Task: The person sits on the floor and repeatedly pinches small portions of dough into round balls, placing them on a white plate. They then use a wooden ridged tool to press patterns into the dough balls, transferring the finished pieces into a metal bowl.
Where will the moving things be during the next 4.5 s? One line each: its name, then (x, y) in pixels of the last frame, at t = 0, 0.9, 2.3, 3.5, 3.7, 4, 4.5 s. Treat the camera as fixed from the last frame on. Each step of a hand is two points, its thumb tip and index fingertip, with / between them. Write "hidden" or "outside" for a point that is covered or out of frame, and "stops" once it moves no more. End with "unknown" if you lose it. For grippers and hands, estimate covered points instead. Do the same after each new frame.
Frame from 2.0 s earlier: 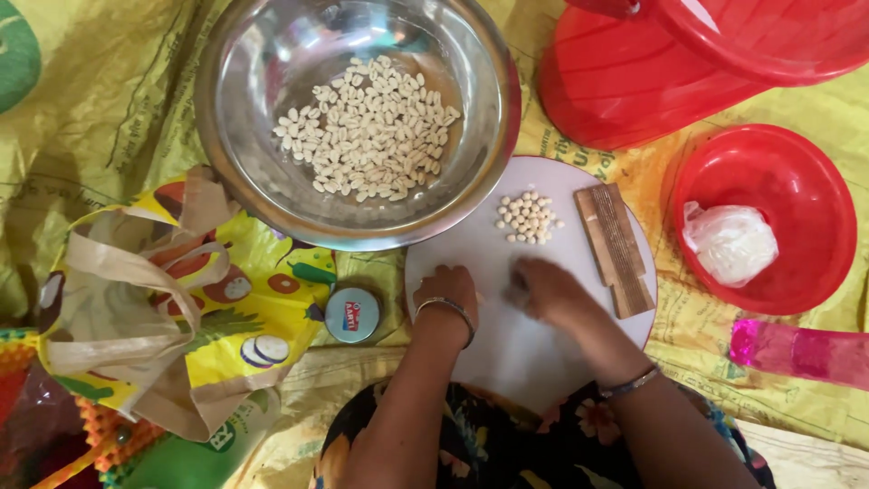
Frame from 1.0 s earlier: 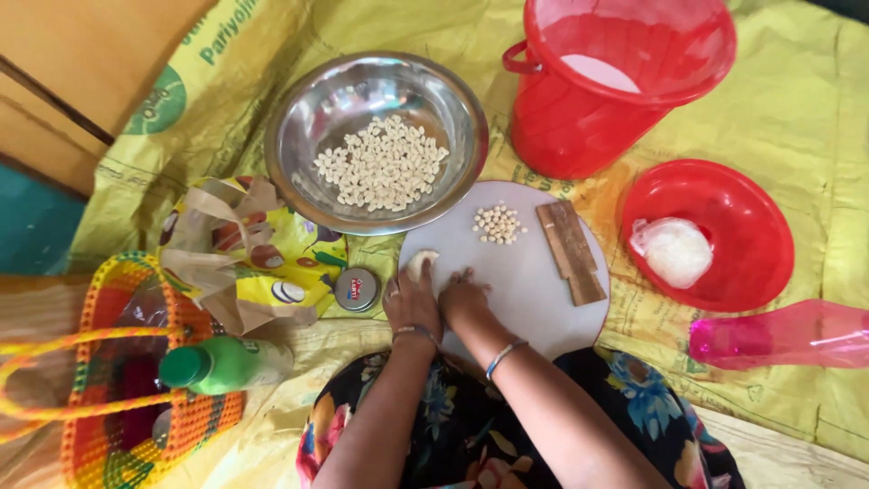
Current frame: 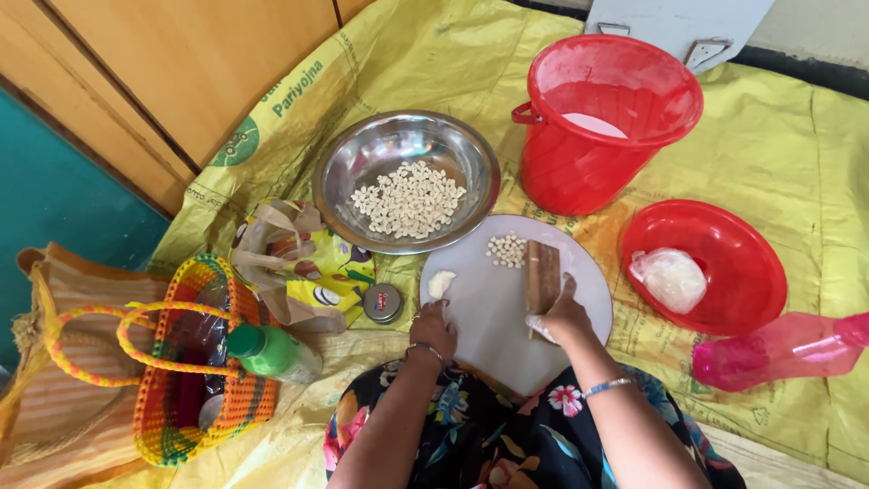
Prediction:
ridged wooden board: (543, 288) (481, 324) (479, 336) (474, 329) (473, 327) (475, 326) (480, 330)
left hand: (452, 326)/(444, 302) (443, 321)/(442, 306) (449, 328)/(452, 303) (466, 324)/(447, 283) (468, 324)/(446, 288) (470, 321)/(445, 285) (472, 298)/(452, 282)
right hand: (528, 321)/(572, 276) (475, 329)/(493, 287) (488, 285)/(484, 270) (489, 360)/(479, 312) (491, 357)/(481, 319) (496, 352)/(487, 325) (503, 347)/(504, 329)

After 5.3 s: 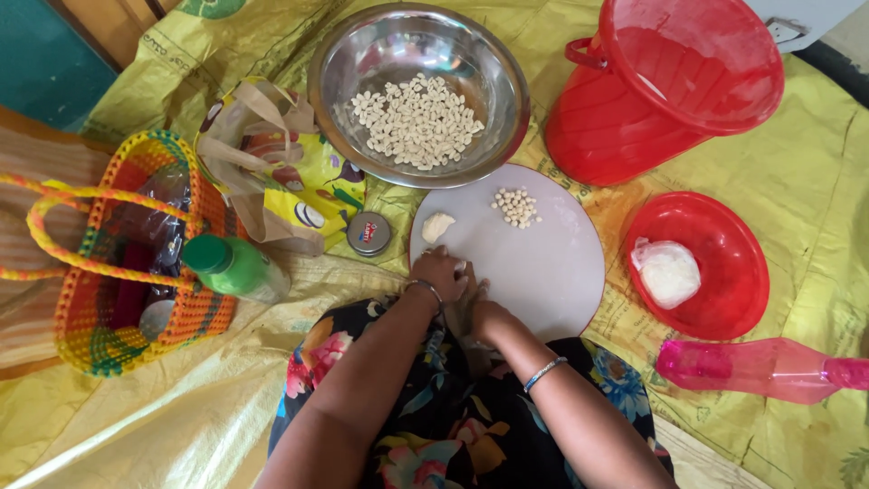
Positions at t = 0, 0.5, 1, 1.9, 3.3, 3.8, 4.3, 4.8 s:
pile of small dough balls: (516, 206) (516, 206) (498, 191) (515, 271) stops
tiny dough piece: (460, 266) (459, 240) stops
left hand: (462, 277)/(459, 268) (458, 270)/(452, 260) (459, 263)/(452, 261) (448, 283)/(443, 267) (459, 296)/(435, 258) (452, 267)/(435, 249) (452, 270)/(436, 259) (446, 280)/(432, 266)
right hand: (467, 341)/(487, 298) (501, 258)/(544, 239) (485, 202)/(502, 181) (505, 271)/(513, 263) (460, 318)/(475, 310) (463, 329)/(475, 313) (490, 301)/(490, 300) (484, 289)/(482, 276)

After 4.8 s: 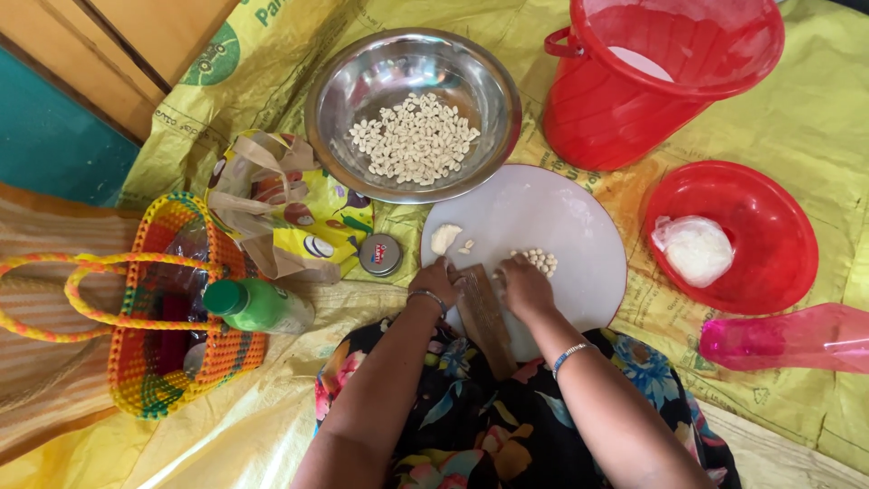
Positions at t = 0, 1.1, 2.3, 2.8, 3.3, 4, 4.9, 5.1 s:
left hand: (465, 284)/(450, 273) (481, 293)/(452, 264) (456, 271)/(446, 268) (458, 276)/(444, 273) (477, 307)/(446, 262) (467, 281)/(447, 260) (459, 281)/(446, 275) (460, 281)/(449, 277)
right hand: (504, 287)/(499, 274) (494, 334)/(502, 286) (517, 275)/(513, 258) (483, 301)/(471, 280) (486, 343)/(492, 277) (493, 340)/(494, 278) (515, 276)/(509, 258) (517, 283)/(505, 259)

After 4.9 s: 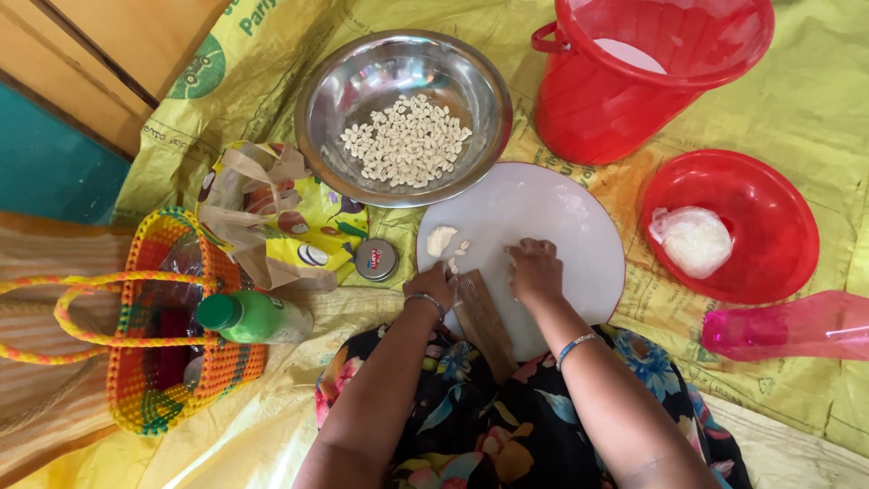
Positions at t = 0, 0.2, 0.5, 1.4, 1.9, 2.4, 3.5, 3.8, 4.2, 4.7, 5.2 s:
left hand: (457, 279)/(445, 274) (458, 279)/(447, 276) (457, 280)/(448, 275) (480, 306)/(442, 263) (474, 288)/(449, 260) (467, 290)/(446, 268) (458, 280)/(446, 274) (457, 280)/(446, 274) (463, 287)/(447, 281) (484, 305)/(446, 266) (476, 288)/(454, 266)
right hand: (513, 273)/(507, 254) (516, 279)/(503, 256) (484, 296)/(469, 291) (492, 332)/(502, 270) (491, 331)/(502, 270) (490, 333)/(504, 271) (504, 280)/(501, 259) (476, 299)/(474, 288) (486, 307)/(489, 282) (500, 329)/(501, 266) (500, 332)/(501, 268)

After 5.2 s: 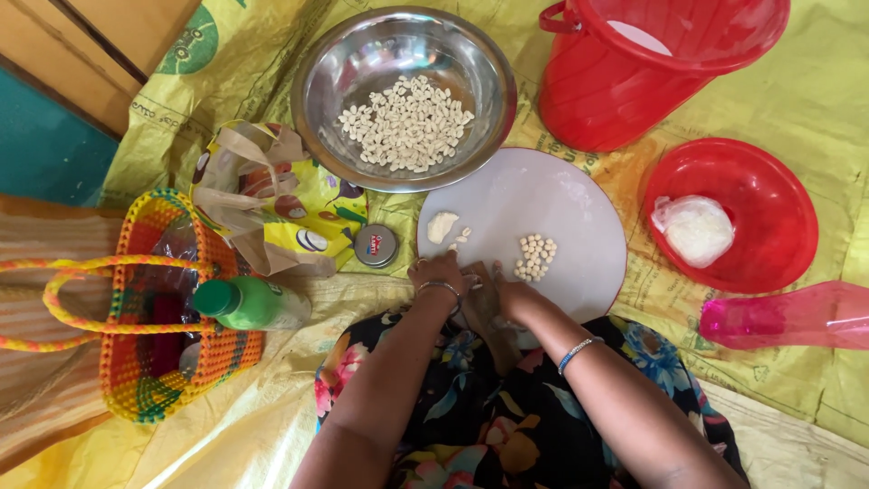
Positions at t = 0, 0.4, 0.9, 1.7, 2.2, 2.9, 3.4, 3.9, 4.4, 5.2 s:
left hand: (476, 280)/(453, 258) (474, 299)/(447, 257) (462, 277)/(443, 268) (463, 277)/(447, 269) (480, 299)/(444, 261) (471, 288)/(442, 261) (457, 270)/(441, 266) (453, 272)/(444, 267) (454, 273)/(443, 267) (480, 295)/(442, 259)
right hand: (500, 324)/(501, 260) (499, 326)/(502, 258) (515, 272)/(513, 255) (493, 297)/(475, 259) (495, 320)/(493, 254) (487, 329)/(486, 256) (511, 290)/(499, 261) (517, 279)/(518, 263) (481, 291)/(477, 281) (495, 321)/(495, 253)

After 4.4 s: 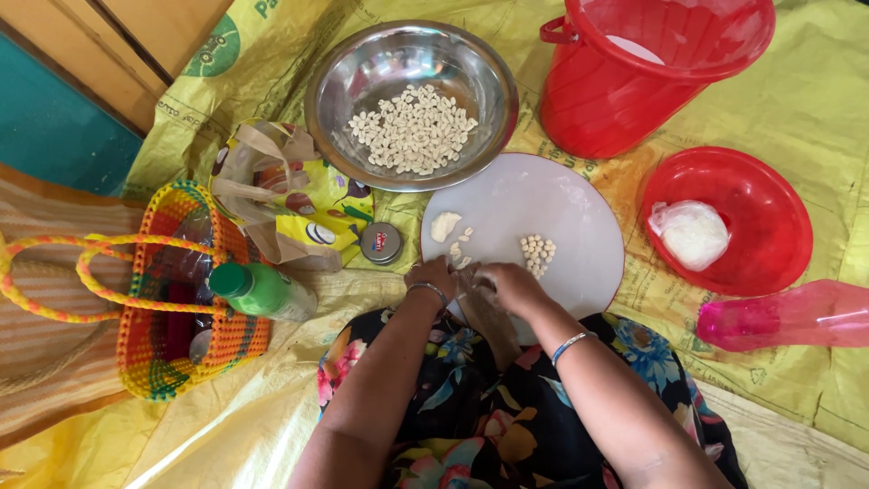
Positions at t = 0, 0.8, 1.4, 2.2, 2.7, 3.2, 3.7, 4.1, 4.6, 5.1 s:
left hand: (458, 275)/(447, 269) (482, 296)/(447, 261) (469, 286)/(445, 262) (458, 271)/(444, 266) (456, 272)/(447, 269) (468, 277)/(446, 270) (481, 299)/(448, 264) (477, 282)/(454, 267) (464, 270)/(447, 266) (458, 265)/(445, 267)
right hand: (484, 292)/(479, 282) (497, 323)/(498, 257) (492, 327)/(497, 257) (517, 282)/(509, 269) (509, 280)/(510, 275) (501, 311)/(493, 260) (497, 315)/(492, 254) (495, 316)/(490, 255) (494, 321)/(493, 259) (527, 280)/(510, 266)

